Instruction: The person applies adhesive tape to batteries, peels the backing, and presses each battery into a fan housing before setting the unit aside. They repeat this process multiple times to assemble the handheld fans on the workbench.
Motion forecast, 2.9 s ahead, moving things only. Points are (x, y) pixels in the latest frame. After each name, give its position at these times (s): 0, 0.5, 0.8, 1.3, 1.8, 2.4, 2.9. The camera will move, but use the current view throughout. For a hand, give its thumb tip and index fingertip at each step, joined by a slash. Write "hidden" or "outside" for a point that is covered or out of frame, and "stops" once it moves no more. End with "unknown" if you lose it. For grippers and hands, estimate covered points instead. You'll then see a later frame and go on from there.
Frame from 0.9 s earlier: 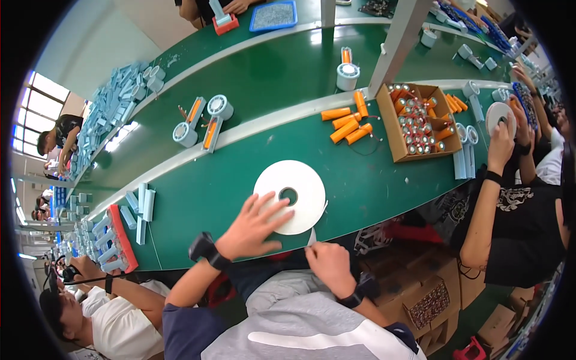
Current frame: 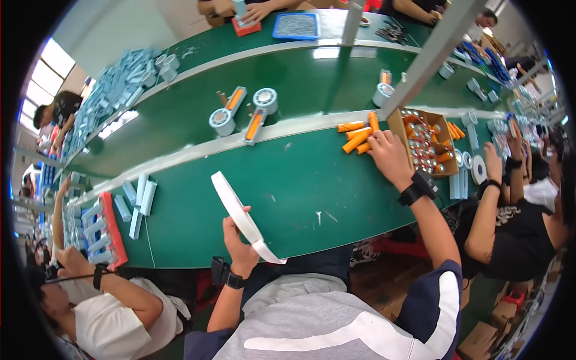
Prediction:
white adhesive tape roll: (237, 211) (267, 210) (269, 211) (266, 212) (263, 224) (198, 218) (194, 212)
orange cylindrical battery: (365, 147) (352, 191) (362, 187) (351, 192) (337, 198) (383, 131) (368, 224)
left hand: (275, 233)/(246, 212) (286, 246)/(264, 220) (287, 245)/(266, 220) (287, 246)/(264, 220) (286, 256)/(259, 229) (224, 240)/(204, 228) (308, 179)/(313, 175)
right hand: (372, 152)/(371, 142) (356, 193)/(351, 173) (362, 187)/(363, 175) (364, 193)/(348, 188) (336, 189)/(331, 180) (395, 112)/(391, 108) (374, 212)/(369, 205)

